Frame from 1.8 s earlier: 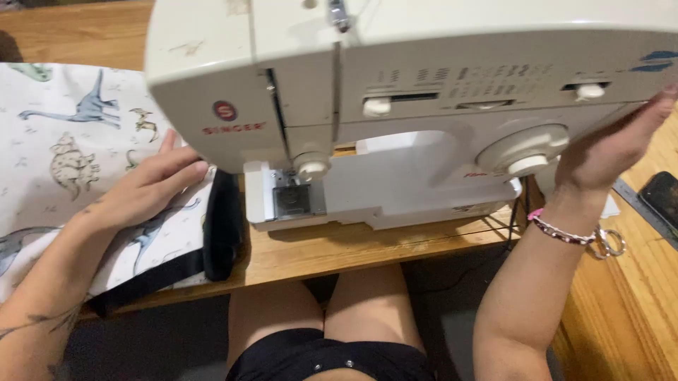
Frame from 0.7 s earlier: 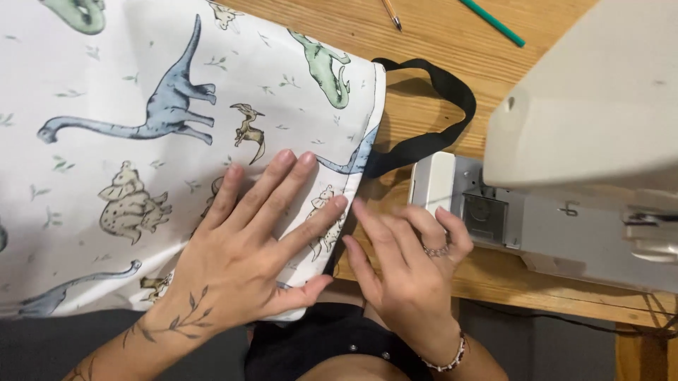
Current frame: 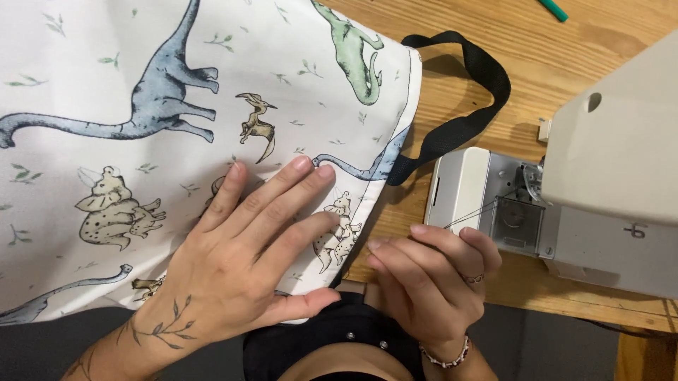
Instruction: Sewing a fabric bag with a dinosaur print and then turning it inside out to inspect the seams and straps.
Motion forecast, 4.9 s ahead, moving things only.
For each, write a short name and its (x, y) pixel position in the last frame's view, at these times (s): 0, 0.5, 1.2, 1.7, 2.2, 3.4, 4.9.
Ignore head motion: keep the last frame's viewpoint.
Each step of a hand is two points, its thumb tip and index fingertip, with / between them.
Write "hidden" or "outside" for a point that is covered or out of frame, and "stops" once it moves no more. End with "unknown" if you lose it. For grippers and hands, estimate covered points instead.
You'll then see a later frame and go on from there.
dinosaur print fabric bag with black straps: (191, 153) (202, 144) (203, 135) (169, 197) outside outside outside
left hand: (345, 295)/(330, 215) (353, 294)/(338, 239) (358, 290)/(368, 208) (357, 342)/(344, 280) outside outside outside
right hand: (380, 255)/(372, 254) (378, 260)/(376, 258) (426, 266)/(416, 263) (351, 267)/(375, 262) outside/(326, 380) outside outside

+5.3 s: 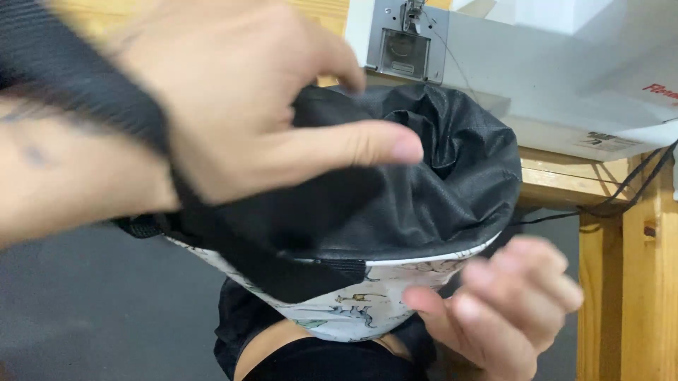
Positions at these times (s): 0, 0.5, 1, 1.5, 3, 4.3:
dinosaur print fabric bag with black straps: (360, 217) (368, 224) (255, 242) (253, 313) (122, 276) (161, 232)
left hand: (420, 145)/(328, 119) (291, 298)/(311, 220) (211, 355)/(159, 314) outside/(270, 370) (40, 153)/(8, 171) (157, 316)/(136, 275)
right hand: (413, 297)/(466, 307) (468, 338)/(431, 328) (385, 321)/(363, 293) outside/(291, 309) (197, 354)/(165, 343) (206, 186)/(193, 192)

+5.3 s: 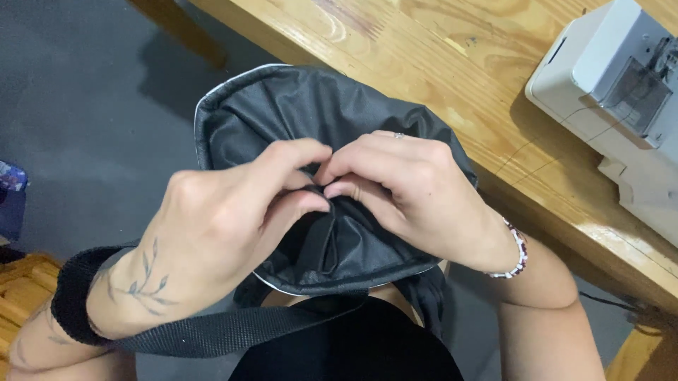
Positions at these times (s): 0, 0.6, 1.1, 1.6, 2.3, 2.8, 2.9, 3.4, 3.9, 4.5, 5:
dinosaur print fabric bag with black straps: (323, 175) (327, 180) (323, 164) (332, 153) (314, 174) (330, 181) (334, 183) (321, 206) (281, 268) (344, 248) (346, 236)
left hand: (322, 195)/(325, 161) (320, 204)/(315, 200) (322, 178)/(319, 173) (314, 170)/(343, 163) (137, 207)/(161, 189) (311, 245)/(284, 233) (331, 249)/(305, 223) (225, 198)/(222, 180) (286, 209)/(266, 214) (333, 169)/(325, 177) (254, 157)/(243, 161)
right hand: (327, 192)/(326, 183) (339, 203)/(335, 182) (402, 207)/(409, 185) (426, 213)/(415, 225) (381, 243)/(393, 246) (348, 259)/(352, 243) (378, 255)/(371, 230) (388, 244)/(371, 224) (395, 296)/(357, 166) (511, 219)/(472, 213) (531, 210)/(508, 212)

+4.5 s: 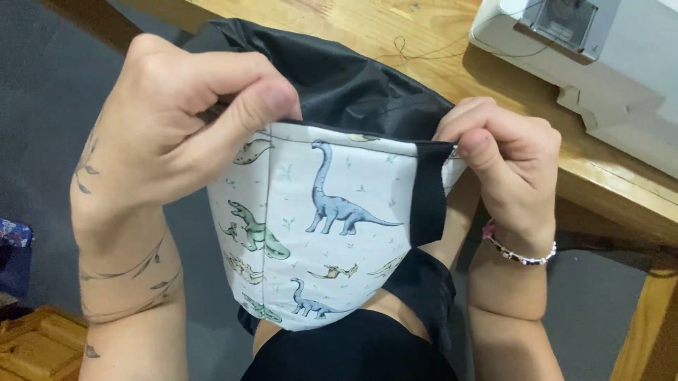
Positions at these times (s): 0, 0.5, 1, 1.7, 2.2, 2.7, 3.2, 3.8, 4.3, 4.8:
dinosaur print fabric bag with black straps: (323, 185) (325, 180) (338, 186) (353, 181) (366, 168) (372, 154) (372, 151) (381, 155) (373, 134) (378, 129)
left hand: (294, 93)/(294, 117) (229, 102)/(222, 117) (225, 90)/(266, 96) (276, 133)/(271, 152) (330, 131)/(327, 116) (352, 127)/(345, 127) (359, 116)/(346, 117) (410, 114)/(374, 105) (422, 117)/(402, 131) (408, 145)/(384, 155)
right hand: (467, 133)/(439, 148) (488, 130)/(477, 148) (511, 100)/(497, 108) (521, 99)/(495, 112) (533, 99)/(499, 108) (535, 101)/(503, 108) (538, 101)/(503, 108) (535, 98)/(498, 104) (464, 158)/(461, 109) (469, 129)/(461, 155)

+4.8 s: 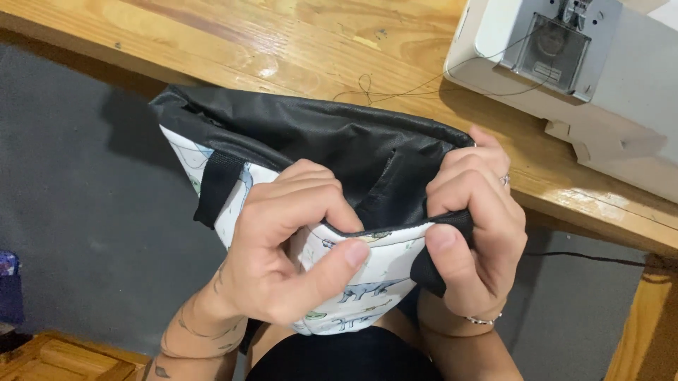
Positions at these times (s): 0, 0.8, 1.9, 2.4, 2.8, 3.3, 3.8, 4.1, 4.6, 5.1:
dinosaur print fabric bag with black straps: (334, 217) (327, 226) (283, 255) (265, 231) (279, 229) (282, 233) (270, 229) (271, 237) (281, 234) (283, 232)
left hand: (367, 247)/(344, 247) (286, 228)/(316, 247) (265, 262)/(287, 259) (320, 308)/(331, 274) (338, 286)/(329, 265) (330, 277)/(340, 284) (318, 227)/(235, 170) (307, 210)/(247, 207) (293, 214)/(308, 177) (243, 199)/(245, 246)
right hand: (439, 225)/(435, 231) (462, 239)/(413, 186) (349, 128)/(362, 162) (391, 134)/(391, 161) (389, 140)/(392, 170) (386, 142)/(390, 171) (413, 165)/(379, 141) (329, 223)/(341, 208) (340, 215)/(363, 155) (357, 223)/(359, 204)

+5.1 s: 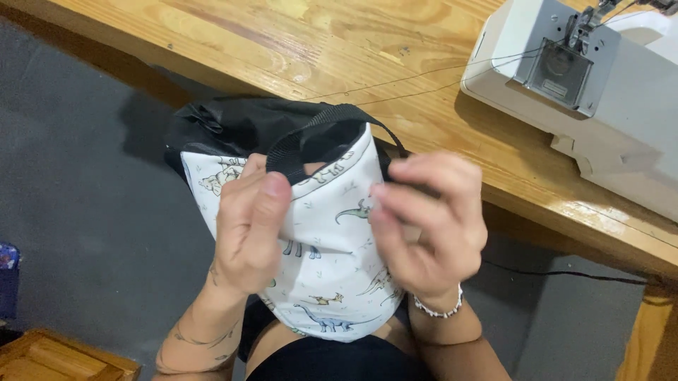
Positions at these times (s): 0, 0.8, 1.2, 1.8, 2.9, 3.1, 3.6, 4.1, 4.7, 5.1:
dinosaur print fabric bag with black straps: (307, 217) (322, 226) (323, 222) (320, 226) (291, 225) (284, 248) (231, 264) (232, 265) (250, 267) (247, 253)
left hand: (276, 181)/(270, 229) (364, 216)/(364, 120) (359, 212)/(376, 172) (354, 197)/(363, 189) (319, 179)/(304, 139) (268, 194)/(271, 159) (112, 206)/(137, 196) (83, 219)/(128, 201) (263, 160)/(218, 144) (181, 172)/(154, 175)
right hand: (379, 208)/(380, 192) (373, 208)/(367, 189) (376, 202)/(384, 199) (364, 206)/(403, 236) (392, 191)/(405, 146) (318, 259)/(334, 187) (253, 150)/(252, 77) (279, 122)/(260, 119) (296, 127)/(337, 168) (453, 104)/(455, 162)

